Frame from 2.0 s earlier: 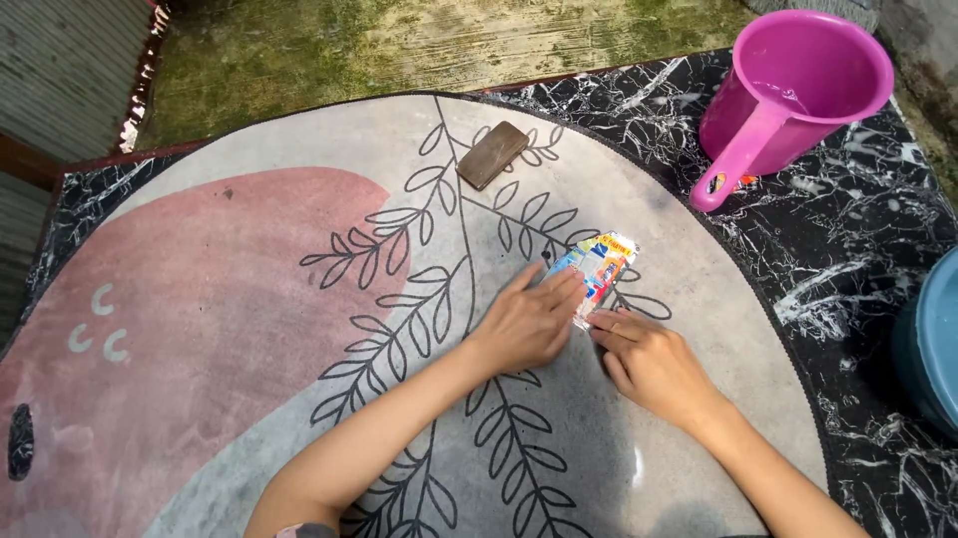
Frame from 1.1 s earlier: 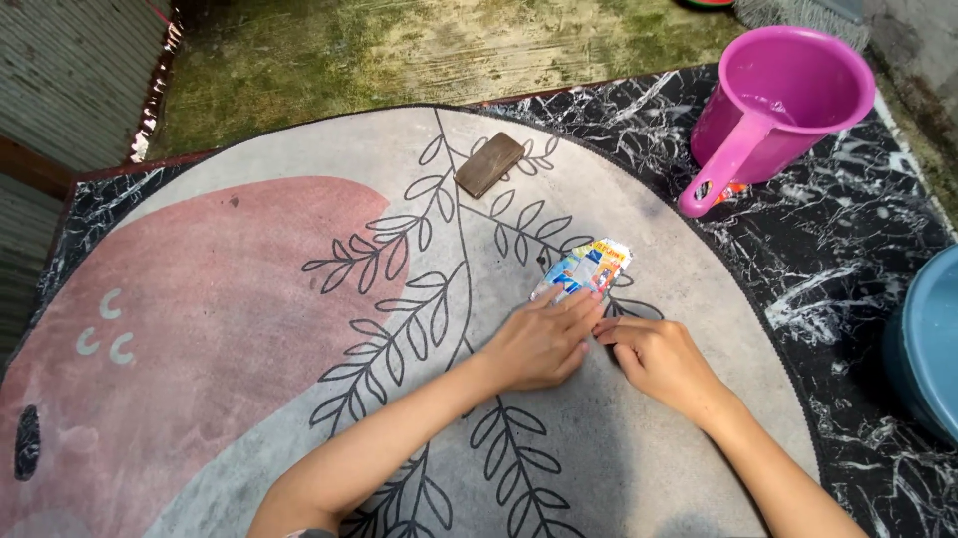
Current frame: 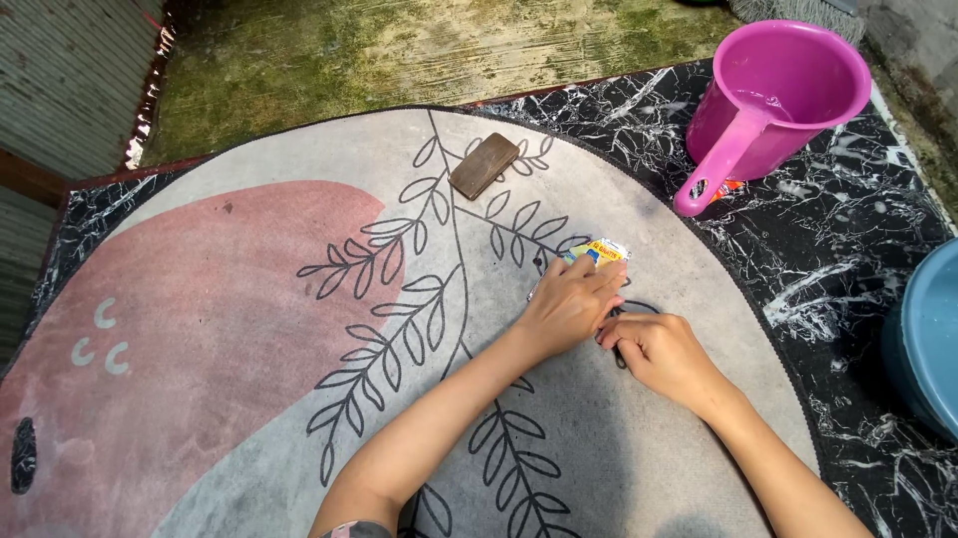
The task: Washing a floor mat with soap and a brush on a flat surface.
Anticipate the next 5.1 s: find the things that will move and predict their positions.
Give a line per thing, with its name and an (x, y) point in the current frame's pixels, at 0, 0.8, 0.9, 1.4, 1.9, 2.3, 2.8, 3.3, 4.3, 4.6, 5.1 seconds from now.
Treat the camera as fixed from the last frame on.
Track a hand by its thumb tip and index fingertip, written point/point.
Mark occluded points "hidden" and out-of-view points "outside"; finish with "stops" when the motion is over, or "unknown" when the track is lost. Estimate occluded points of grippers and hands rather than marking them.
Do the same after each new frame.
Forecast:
brown scrub brush: (484, 166) (484, 166) (484, 166) (484, 166) (484, 166) (484, 166) (484, 166) (484, 166) (610, 253) (537, 205) (543, 205)
Klin detergent sachet: (593, 265) (570, 289) (570, 291) (572, 290) (571, 285) (567, 293) (569, 294) (576, 291) (719, 240) (826, 204) (826, 204)
left hand: (616, 302)/(616, 274) (555, 366)/(559, 332) (554, 363)/(557, 330) (552, 353)/(552, 322) (542, 351)/(545, 325) (540, 350)/(545, 327) (540, 350)/(546, 326) (541, 347)/(547, 324) (600, 260)/(601, 218) (584, 271)/(587, 232) (556, 218)/(546, 177)
right hand: (623, 338)/(607, 343) (601, 317)/(599, 278) (603, 303)/(605, 264) (576, 334)/(571, 293) (559, 351)/(552, 319) (565, 307)/(557, 273) (584, 301)/(574, 268) (589, 291)/(587, 259) (636, 316)/(635, 284) (710, 283)/(722, 248) (729, 141)/(711, 141)

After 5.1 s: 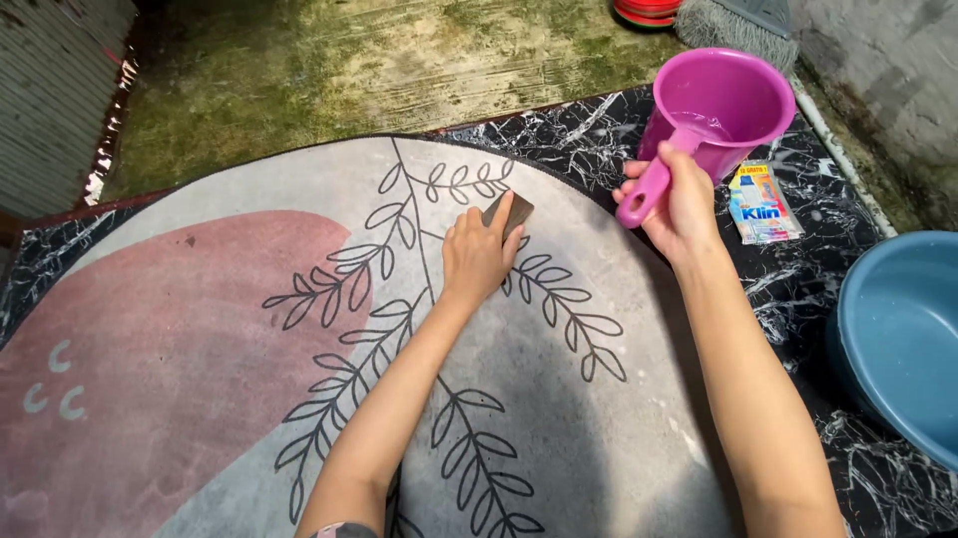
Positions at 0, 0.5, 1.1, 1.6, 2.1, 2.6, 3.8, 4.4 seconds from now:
brown scrub brush: (507, 215) (507, 217) (506, 188) (575, 227) (537, 239) (307, 246) (312, 261) (467, 174)
pink plastic water dipper: (713, 124) (621, 176) (692, 144) (692, 144) (692, 144) (636, 145) (648, 185) (648, 185)
left hand: (522, 228)/(510, 191) (523, 232)/(511, 196) (542, 208)/(539, 175) (588, 250)/(595, 220) (551, 257)/(553, 228) (346, 258)/(326, 228) (344, 278)/(329, 244) (292, 356)/(262, 308)
right hand: (670, 151)/(656, 152) (632, 274)/(643, 249) (632, 337)/(629, 301) (613, 331)/(621, 283) (697, 292)/(690, 271) (635, 217)/(644, 215) unknown

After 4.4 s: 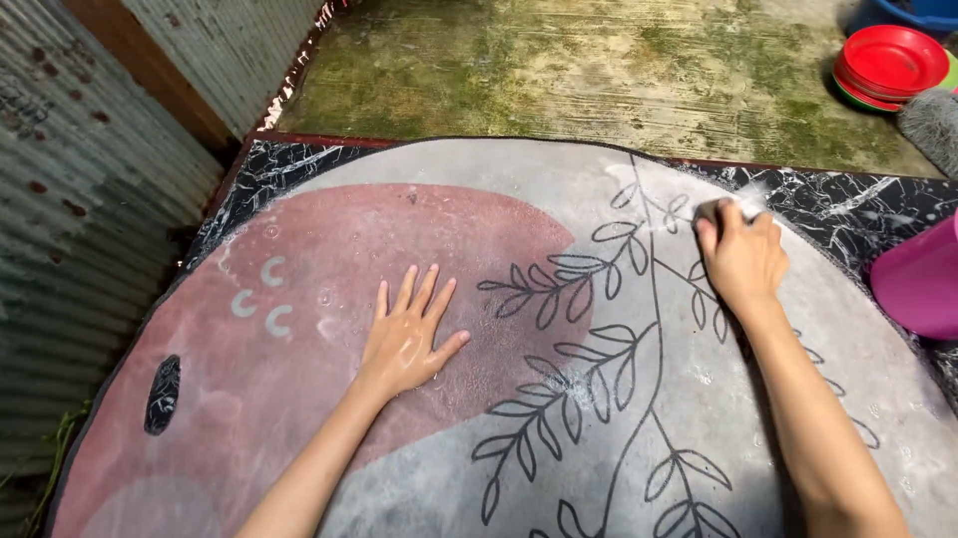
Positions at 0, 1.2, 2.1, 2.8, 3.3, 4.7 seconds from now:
round pink and grey floor mat: (531, 374) (531, 374) (558, 357) (588, 376) (583, 394) (584, 402)
brown scrub brush: (720, 218) (478, 260) (561, 201) (359, 395) (464, 247) (549, 202)
left hand: (469, 337)/(453, 279) (447, 326)/(438, 282) (286, 369)/(312, 374) (324, 476)/(327, 496) (313, 491)/(317, 512) (296, 514)/outside
right hand: (673, 237)/(686, 225) (473, 288)/(472, 255) (547, 220)/(566, 203) (401, 365)/(408, 347) (437, 309)/(439, 285) (490, 258)/(500, 245)

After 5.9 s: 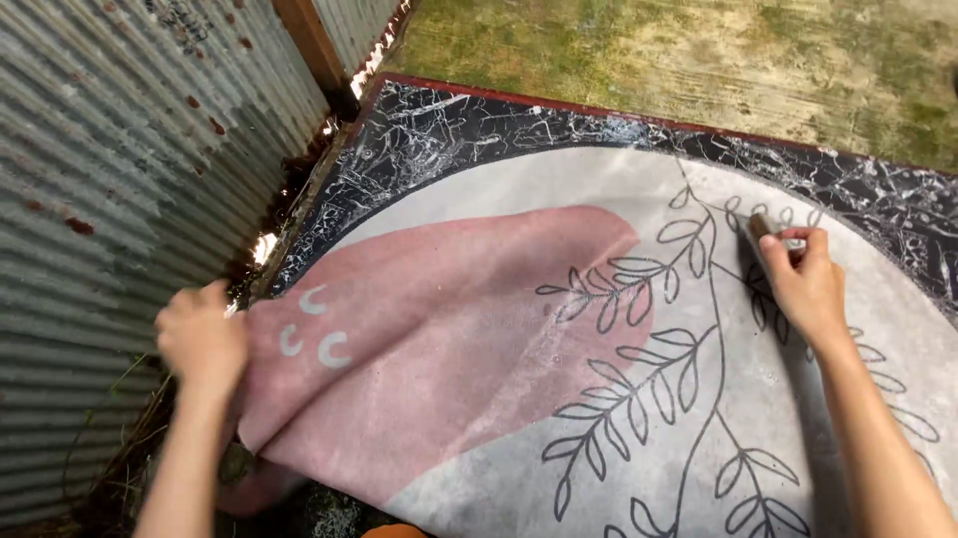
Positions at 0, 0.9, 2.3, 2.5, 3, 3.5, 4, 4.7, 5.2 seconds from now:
round pink and grey floor mat: (599, 366) (559, 333) stops
brown scrub brush: (768, 238) (660, 151) (425, 283) (690, 133) (744, 178) (652, 181) (434, 197) (299, 301) (374, 286)
left hand: (246, 305)/(229, 289) (603, 466)/(640, 436) (596, 469)/(637, 448) (597, 468)/(636, 440) (497, 318)/(479, 268) (371, 260)/(344, 232) (292, 234)/(281, 207) (215, 248)/(261, 254) (224, 243)/(264, 252)
right hand: (769, 240)/(793, 235) (616, 197)/(625, 189) (456, 282)/(456, 256) (647, 163)/(659, 152) (702, 210)/(719, 204) (639, 211)/(658, 195) (436, 240)/(447, 221) (323, 311)/(309, 285) (403, 304)/(392, 277)

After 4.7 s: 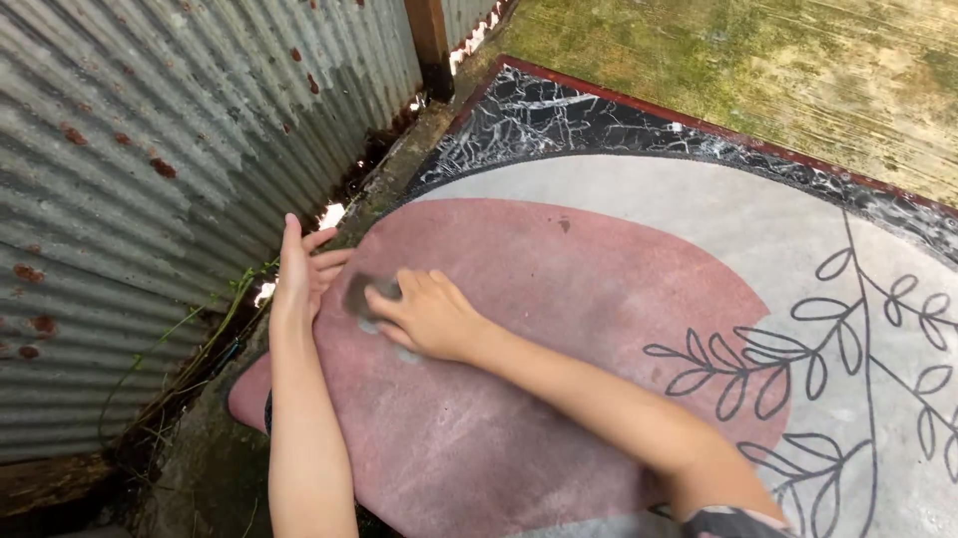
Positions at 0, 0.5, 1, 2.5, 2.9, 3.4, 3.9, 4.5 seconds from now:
brown scrub brush: (373, 297) (453, 299) (532, 205) (737, 211) (906, 262) (433, 212) (518, 226) (409, 203)
left hand: (298, 220)/(338, 232) (311, 221)/(342, 232) (389, 245)/(365, 248) (462, 257)/(447, 215) (456, 259)/(440, 218) (394, 229)/(360, 193) (365, 233)/(379, 184) (223, 237)/(212, 198)
right hand: (394, 312)/(385, 282) (479, 325)/(473, 294) (565, 209)/(572, 207) (712, 242)/(732, 237) (862, 269)/(900, 257) (460, 222)/(463, 201) (523, 263)/(537, 244) (411, 228)/(414, 212)

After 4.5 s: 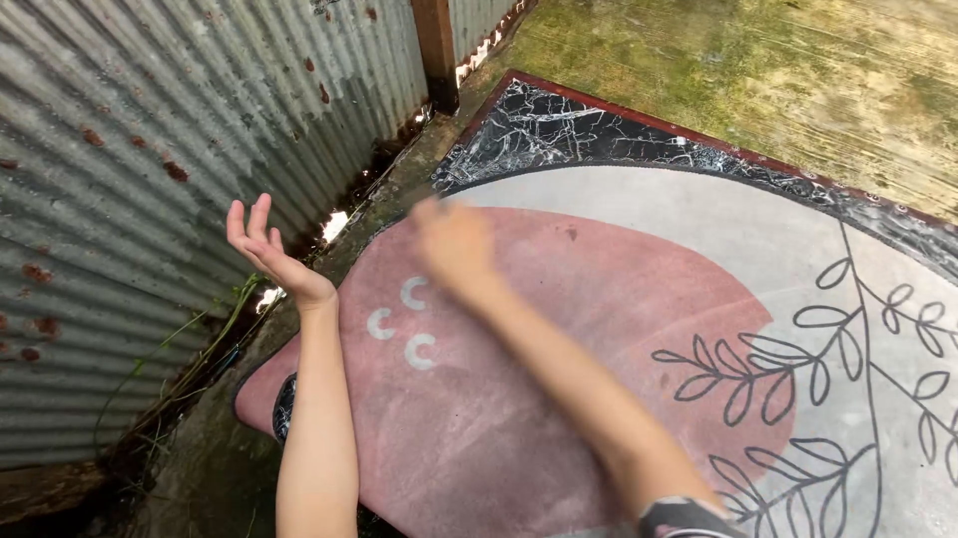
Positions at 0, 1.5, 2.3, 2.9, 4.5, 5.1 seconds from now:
round pink and grey floor mat: (644, 389) (644, 389) (644, 389) (674, 447) (767, 80) (741, 362)
brown scrub brush: (431, 212) (772, 224) (751, 410) outside hidden outside
left hand: (250, 244)/(236, 204) (454, 257)/(440, 217) (473, 269)/(446, 229) (271, 373)/(225, 346) (281, 171)/(279, 148) (667, 528)/(695, 467)
right hand: (433, 237)/(436, 221) (748, 252)/(760, 226) (769, 467)/(786, 435) outside unknown

